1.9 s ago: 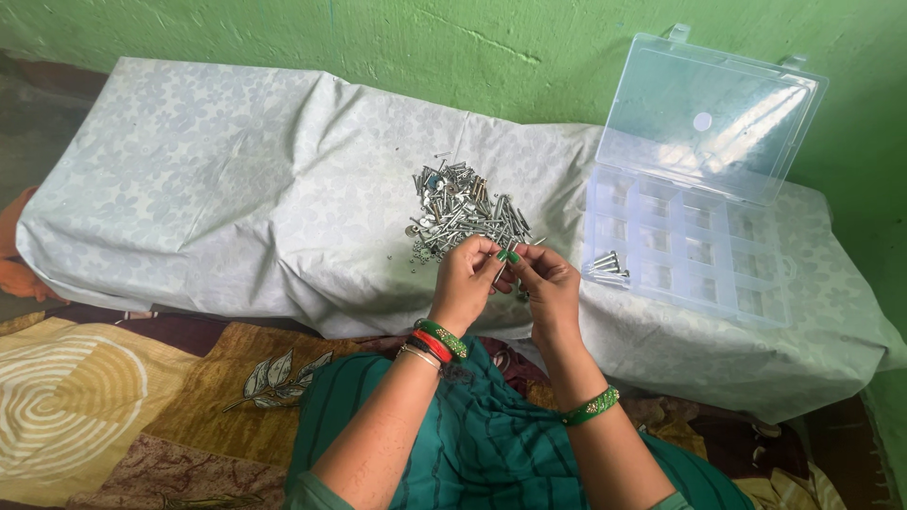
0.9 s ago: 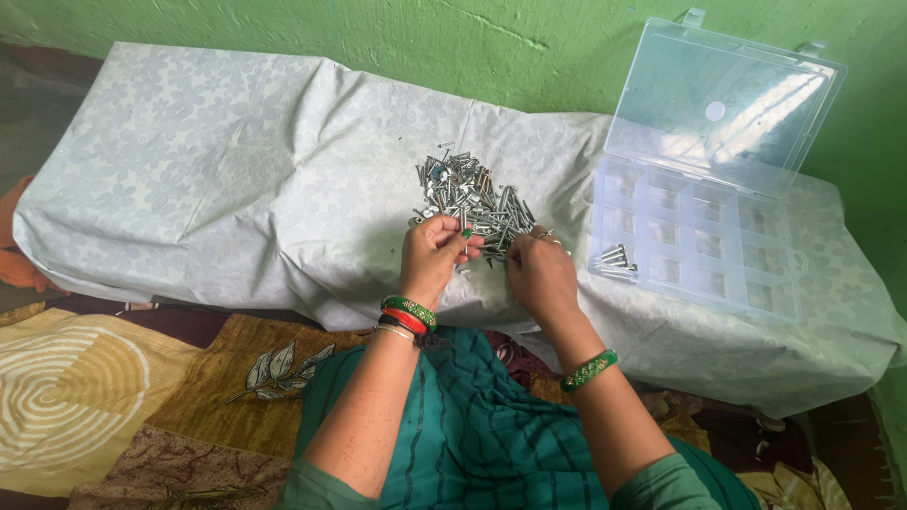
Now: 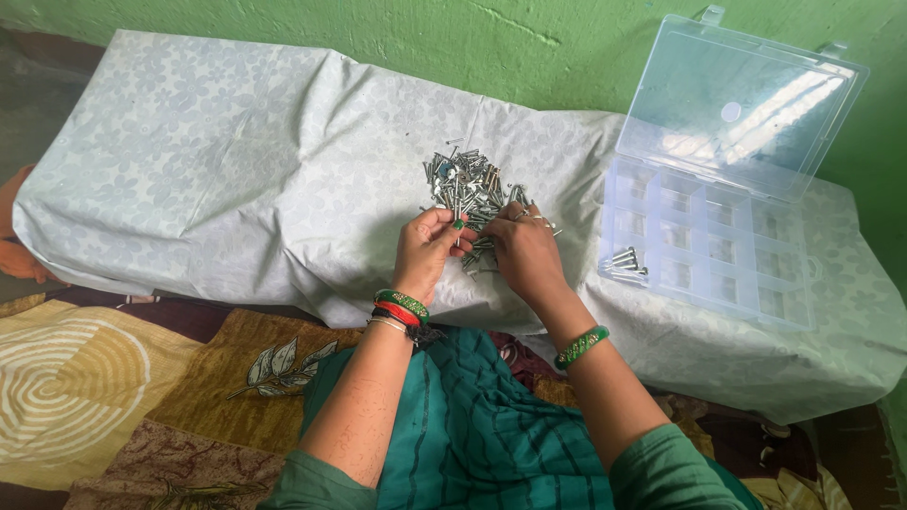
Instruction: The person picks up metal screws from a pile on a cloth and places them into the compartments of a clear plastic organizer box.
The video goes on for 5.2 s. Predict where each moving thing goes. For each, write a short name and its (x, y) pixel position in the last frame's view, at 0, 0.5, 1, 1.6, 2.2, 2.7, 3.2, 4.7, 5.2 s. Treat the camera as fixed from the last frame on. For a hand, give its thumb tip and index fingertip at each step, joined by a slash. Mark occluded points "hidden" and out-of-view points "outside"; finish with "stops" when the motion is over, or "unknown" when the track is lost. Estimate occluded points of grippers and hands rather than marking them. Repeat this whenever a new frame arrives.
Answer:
bunch of long silver screws: (458, 222) (459, 225) (470, 233) (453, 220) (448, 220) (466, 232) (472, 237) (473, 238) (478, 242)
left hand: (462, 223)/(468, 220) (460, 228)/(470, 223) (469, 236)/(477, 233) (457, 224)/(463, 220) (450, 221)/(458, 218) (467, 235)/(479, 230) (473, 242)/(480, 236) (474, 244)/(483, 241) (475, 251)/(487, 248)
right hand: (498, 237)/(486, 233) (500, 241)/(492, 232) (483, 243)/(479, 233) (513, 243)/(496, 223) (481, 259)/(486, 255) (492, 220)/(494, 214) (532, 211)/(525, 203) (507, 242)/(501, 236) (495, 242)/(497, 223)

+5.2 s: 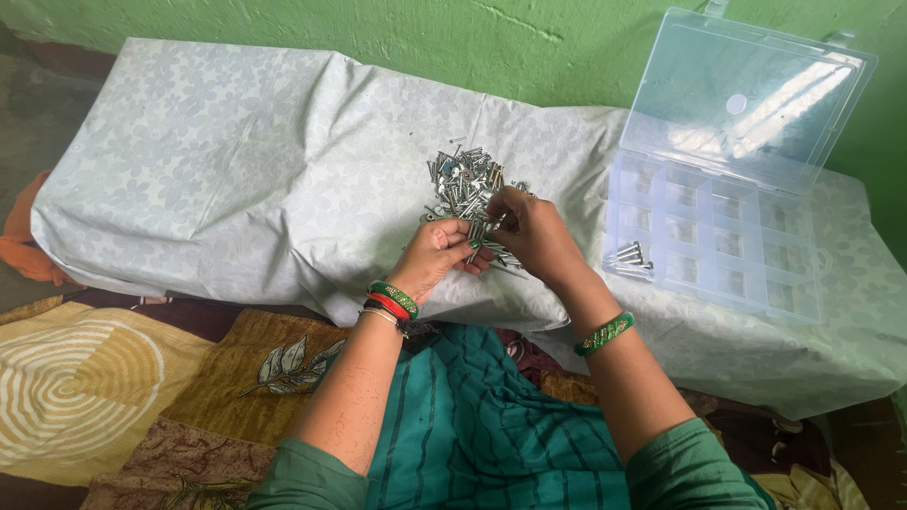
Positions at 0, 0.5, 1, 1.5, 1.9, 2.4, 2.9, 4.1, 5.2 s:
bunch of long silver screws: (476, 235) (472, 235) (468, 231) (468, 230) (470, 231) (473, 231) (472, 227) (511, 231) (664, 248)
left hand: (474, 244)/(485, 241) (470, 241)/(481, 234) (468, 236)/(480, 232) (468, 236)/(479, 233) (471, 234)/(479, 232) (473, 239)/(486, 235) (468, 241)/(476, 242) (505, 232)/(516, 236) (658, 239)/(655, 258)
right hand: (493, 235)/(495, 216) (549, 222)/(540, 213) (544, 253)/(533, 249) (502, 234)/(504, 228) (479, 233)/(483, 231) (484, 239)/(488, 223) (477, 239)/(477, 205) (520, 247)/(515, 206) (682, 246)/(677, 242)

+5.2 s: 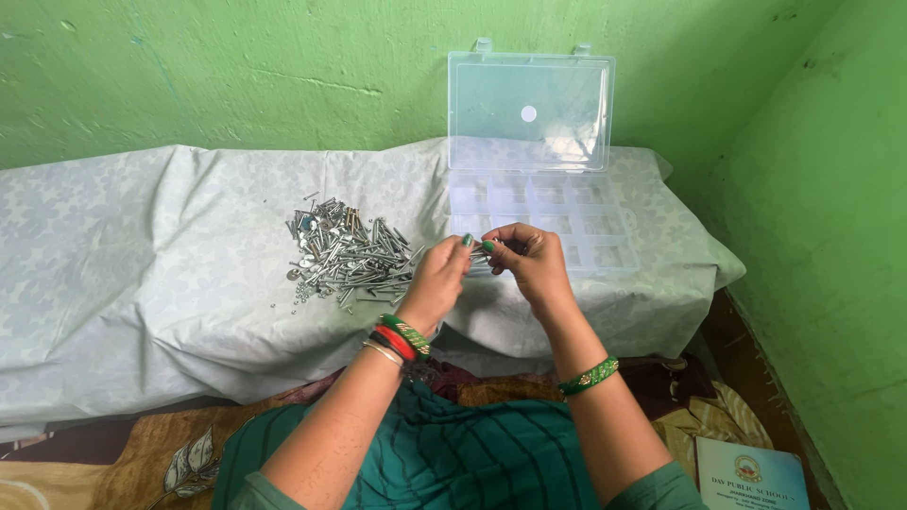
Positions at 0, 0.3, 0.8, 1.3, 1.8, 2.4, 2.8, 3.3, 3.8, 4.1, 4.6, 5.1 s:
bunch of long silver screws: (478, 248) (478, 249) (504, 221) (516, 219) (490, 220) (457, 221) (465, 227) (470, 226) (471, 230) (465, 231) stops
left hand: (469, 242)/(476, 258) (472, 248)/(468, 249) (494, 218)/(496, 223) (476, 222)/(482, 209) (455, 220)/(461, 207) (448, 225)/(454, 220) (452, 228)/(457, 228) (445, 224)/(453, 229) (452, 227)/(455, 231) (454, 234)/(448, 246) (418, 230)/(419, 208) (298, 267)/(295, 254)
right hand: (488, 243)/(485, 241) (489, 246)/(488, 243) (517, 222)/(513, 212) (531, 217)/(528, 210) (505, 217)/(501, 209) (469, 223)/(464, 212) (466, 225)/(463, 215) (476, 224)/(465, 211) (478, 218)/(467, 216) (492, 230)/(464, 233) (502, 236)/(468, 225) (373, 282)/(359, 246)

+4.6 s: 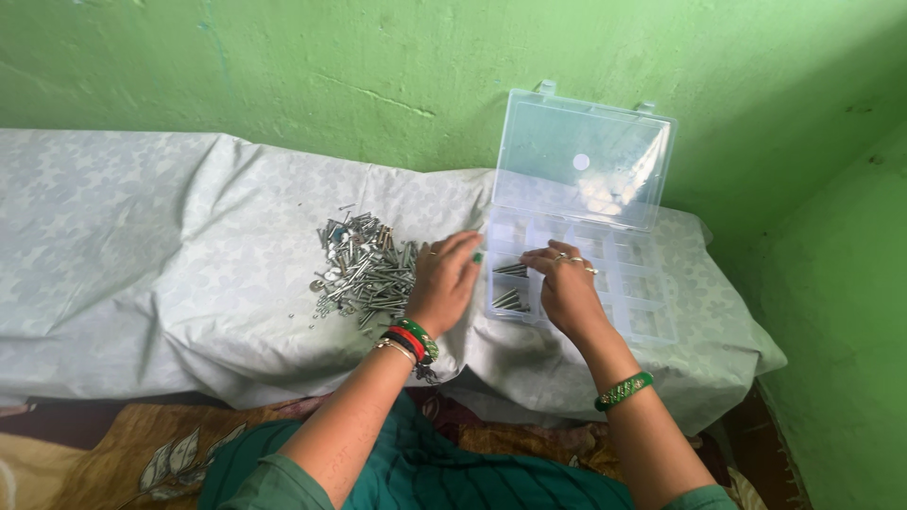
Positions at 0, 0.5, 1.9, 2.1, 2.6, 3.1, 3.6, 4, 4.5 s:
small bunch of silver screws: hidden hidden hidden (383, 279) (363, 270) (364, 273) (373, 271) stops
left hand: (474, 261)/(478, 238) (341, 274)/(341, 261) (361, 275)/(362, 265) (384, 276)/(384, 273) (363, 267)/(366, 264) (369, 272)/(367, 265) (374, 280)/(370, 254) (375, 280)/(376, 259) (371, 278)/(377, 257)
right hand: (558, 281)/(523, 262) (419, 307)/(412, 267) (407, 278)/(407, 266) (383, 287)/(387, 279) (416, 306)/(400, 284) (421, 303)/(413, 280) (418, 305)/(408, 286) (404, 308)/(406, 291) (430, 296)/(423, 279)

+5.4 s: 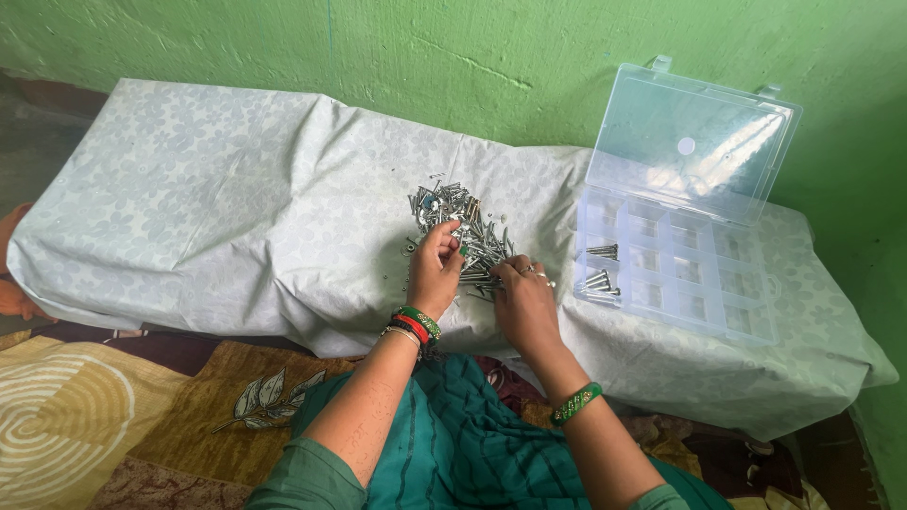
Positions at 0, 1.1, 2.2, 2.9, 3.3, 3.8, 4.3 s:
small bunch of silver screws: (461, 246) (468, 246) (460, 250) (444, 241) (425, 238) stops
left hand: (462, 252)/(460, 225) (465, 253)/(472, 235) (464, 250)/(467, 245) (446, 238)/(446, 220) (427, 233)/(422, 223) (415, 235)/(409, 224) (420, 234)/(413, 225)
right hand: (502, 292)/(494, 273) (501, 258)/(494, 255) (522, 251)/(523, 244) (491, 272)/(486, 264) (512, 261)/(516, 260) (463, 266)/(455, 230) (506, 262)/(502, 249)

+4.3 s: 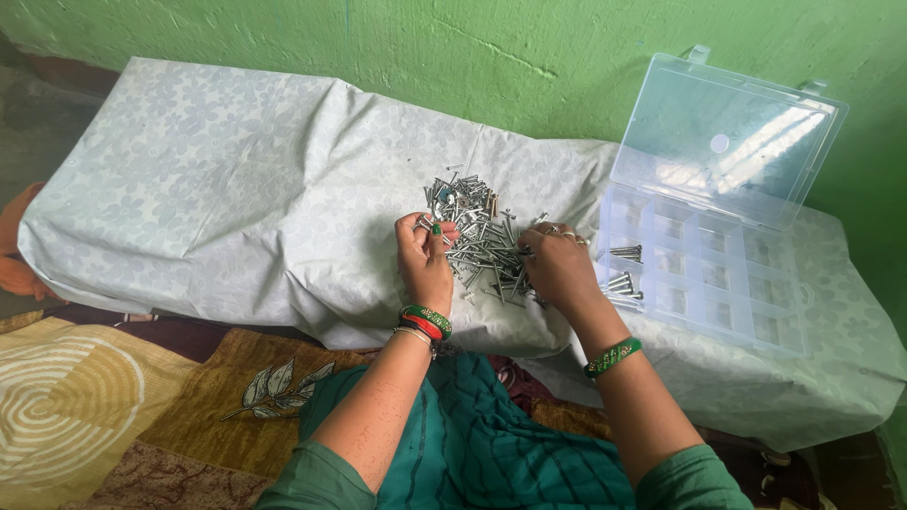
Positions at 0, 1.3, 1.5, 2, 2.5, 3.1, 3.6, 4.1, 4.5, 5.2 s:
small bunch of silver screws: (435, 229) (452, 232) (453, 232) (457, 232) (455, 231) (450, 230) (439, 226) (409, 222) stops
left hand: (437, 228)/(430, 218) (455, 234)/(452, 214) (454, 233)/(453, 213) (457, 235)/(452, 215) (459, 232)/(459, 222) (453, 230)/(456, 222) (441, 221)/(442, 215) (411, 220)/(414, 215) stops
right hand: (525, 259)/(521, 245) (528, 259)/(507, 236) (540, 266)/(521, 264) (552, 251)/(540, 247) (501, 262)/(514, 257) (540, 244)/(534, 229) (541, 250)/(533, 241) (481, 261)/(462, 248) (512, 257)/(507, 248) (462, 264)/(454, 232)

